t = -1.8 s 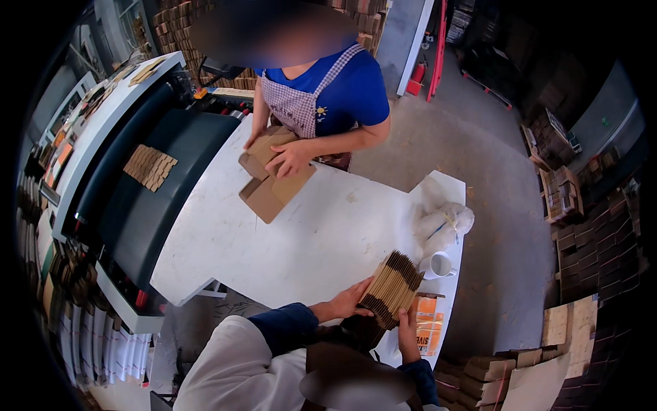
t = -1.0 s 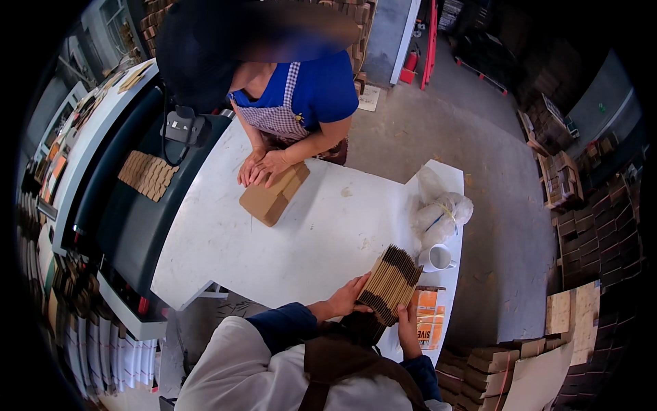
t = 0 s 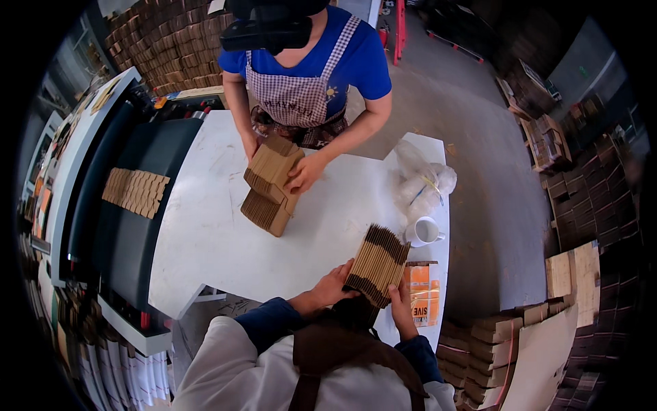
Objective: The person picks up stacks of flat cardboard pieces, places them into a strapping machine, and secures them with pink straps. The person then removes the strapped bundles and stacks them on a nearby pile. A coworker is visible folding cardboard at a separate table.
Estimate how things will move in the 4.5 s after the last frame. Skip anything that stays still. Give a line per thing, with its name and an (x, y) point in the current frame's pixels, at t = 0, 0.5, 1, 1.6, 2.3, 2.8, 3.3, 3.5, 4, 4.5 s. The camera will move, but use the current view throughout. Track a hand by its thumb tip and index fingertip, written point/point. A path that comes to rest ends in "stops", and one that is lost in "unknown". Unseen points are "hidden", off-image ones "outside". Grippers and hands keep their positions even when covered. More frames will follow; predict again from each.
stack of flat cardboard pieces: (377, 265) (371, 269) (355, 264) (310, 285) outside outside outside outside outside outside
left hand: (358, 294)/(350, 259) (304, 285)/(292, 259) (313, 285)/(312, 241) (289, 322)/(259, 273) outside outside outside outside outside outside
right hand: (391, 286)/(398, 271) (390, 287)/(397, 273) (397, 282)/(400, 272) (366, 281)/(359, 276) (150, 385)/(168, 386) outside outside outside outside outside

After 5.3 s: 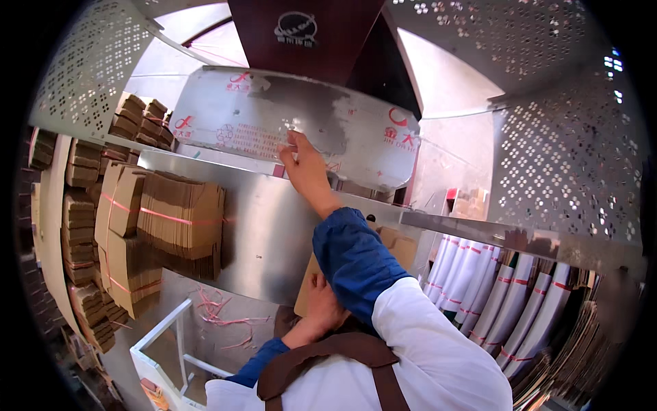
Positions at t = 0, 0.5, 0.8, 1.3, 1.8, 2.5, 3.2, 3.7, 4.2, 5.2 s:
stack of flat cardboard pieces: (388, 250) (377, 261) (371, 266) (349, 257) (343, 252) (321, 244) (378, 226) (382, 200) (388, 196) (392, 191)
left hand: (352, 300)/(351, 278) (342, 315)/(345, 297) (336, 314)/(340, 303) (354, 300)/(358, 274) (355, 301)/(356, 265) (297, 275)/(286, 242) (351, 250)/(341, 212) (355, 225)/(344, 189) (361, 224)/(346, 188) (368, 220)/(356, 183)
right hand: (284, 150)/(294, 134) (318, 134)/(318, 131) (339, 131)/(333, 126) (392, 188)/(383, 176) (376, 250)/(369, 255) (361, 261)/(369, 250) (384, 266)/(393, 263) (392, 241)/(399, 237) (394, 240)/(401, 237) (394, 238)/(403, 234)

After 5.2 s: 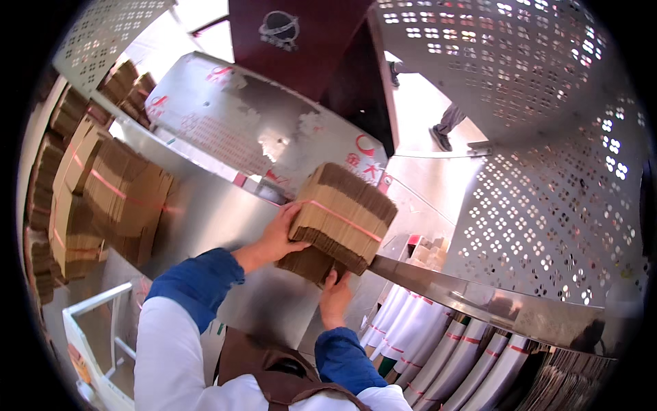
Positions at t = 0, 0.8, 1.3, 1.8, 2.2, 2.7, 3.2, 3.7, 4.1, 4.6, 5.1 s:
stack of flat cardboard pieces: (341, 221) (341, 222) (341, 222) (334, 229) (299, 285) (273, 301) (258, 274) (295, 275) (311, 266) stops
strapped cardboard bundle: (125, 197) (125, 197) (125, 197) (125, 197) (125, 197) (125, 197) (125, 197) (125, 197) (125, 197) (129, 192) (194, 201)
left hand: (307, 245)/(302, 202) (304, 243)/(300, 202) (303, 243)/(300, 201) (294, 251)/(288, 210) (262, 303)/(261, 243) (258, 274)/(260, 251) (241, 328)/(275, 300) (294, 272)/(307, 223) (292, 259)/(305, 216) (107, 188)/(104, 171) (180, 172)/(194, 139)
right hand: (333, 272)/(346, 270) (331, 271)/(343, 270) (330, 271)/(340, 270) (320, 279)/(334, 278) (296, 324)/(338, 287) (314, 280)/(311, 272) (318, 306)/(296, 290) (319, 305)/(292, 292) (316, 309)/(299, 301) (149, 251)/(175, 227) (226, 247)/(223, 239)

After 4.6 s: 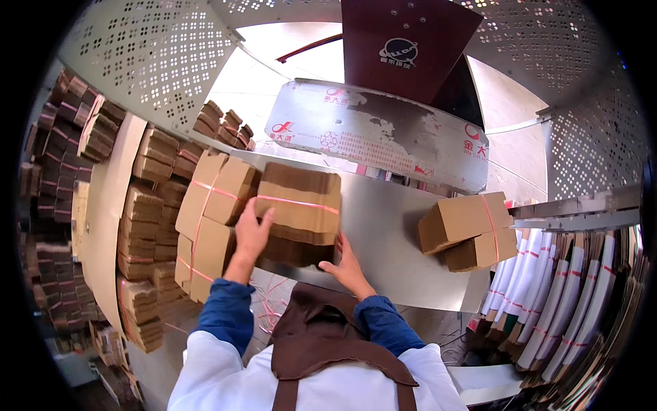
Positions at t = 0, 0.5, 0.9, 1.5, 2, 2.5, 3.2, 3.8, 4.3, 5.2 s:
stack of flat cardboard pieces: (469, 232) (469, 232) (469, 232) (469, 232) (469, 232) (469, 219) (475, 185) (477, 184) (488, 178) (480, 173)
strapped cardboard bundle: (298, 211) (362, 205) (368, 257) (399, 259) (402, 253) (396, 245) (403, 194) (404, 186) (416, 180) (412, 185)
left hand: (270, 212)/(257, 197) (350, 181)/(347, 153) (339, 249)/(335, 231) (376, 271)/(361, 256) (376, 260)/(358, 247) (370, 256)/(356, 241) (377, 205)/(365, 189) (378, 174)/(366, 173) (383, 173)/(373, 171) (382, 170)/(373, 176)
right hand: (325, 260)/(346, 232) (394, 238)/(383, 234) (418, 294)/(407, 284) (438, 276)/(428, 268) (472, 269)/(465, 265) (491, 248)/(486, 245) (491, 229)/(493, 231) (468, 167)/(475, 153) (457, 219)/(455, 199) (454, 225)/(453, 202)

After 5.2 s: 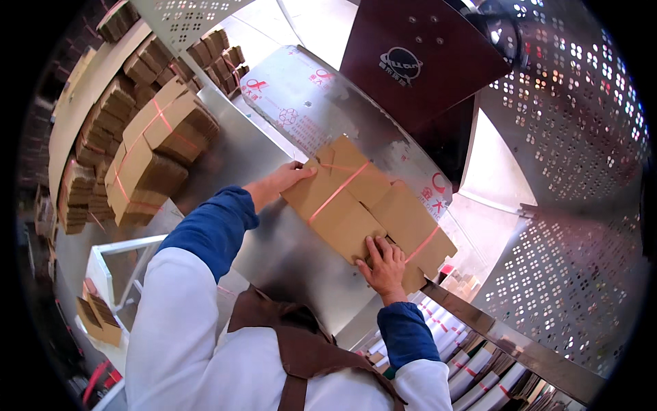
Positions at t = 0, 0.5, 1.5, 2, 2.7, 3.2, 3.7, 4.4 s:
stack of flat cardboard pieces: (409, 228) (411, 224) (414, 229) (412, 234) (396, 233) (392, 252) (408, 238) (409, 243)
strapped cardboard bundle: (337, 200) (344, 196) (339, 195) (332, 195) (303, 213) (329, 306) (351, 293) (363, 301)
left hand: (316, 170)/(311, 172) (324, 166)/(317, 167) (318, 164)/(312, 165) (375, 140)/(368, 139) (372, 180)/(364, 189) (323, 237)/(321, 235) (373, 235)/(366, 223) (143, 136)/(141, 115)
right hand: (359, 262)/(369, 239) (367, 254)/(376, 232) (360, 255)/(372, 233) (352, 261)/(366, 240) (327, 262)/(347, 265) (377, 314)/(386, 304) (394, 293)/(405, 287) (205, 235)/(222, 224)

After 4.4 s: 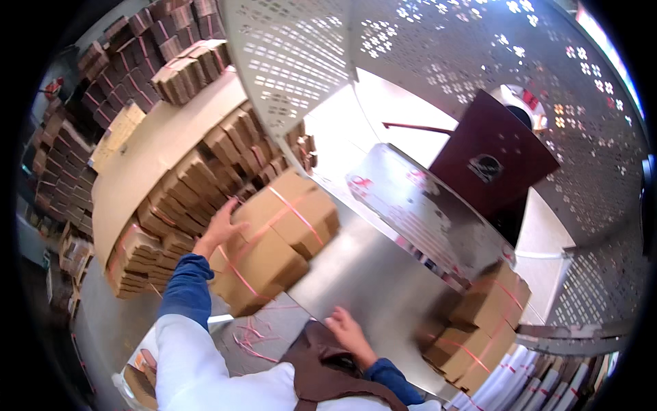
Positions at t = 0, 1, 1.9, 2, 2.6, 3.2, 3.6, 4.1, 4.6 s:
cross-strapped double cardboard bundle: (272, 239) (430, 284) (439, 292) stops
left hand: (250, 226)/(241, 202) (417, 273)/(407, 264) (454, 301)/(460, 279) stops
right hand: (333, 323)/(343, 311) (439, 327)/(451, 321) (480, 317)/(495, 306) (479, 317)/(495, 306) (476, 320)/(491, 308) stops

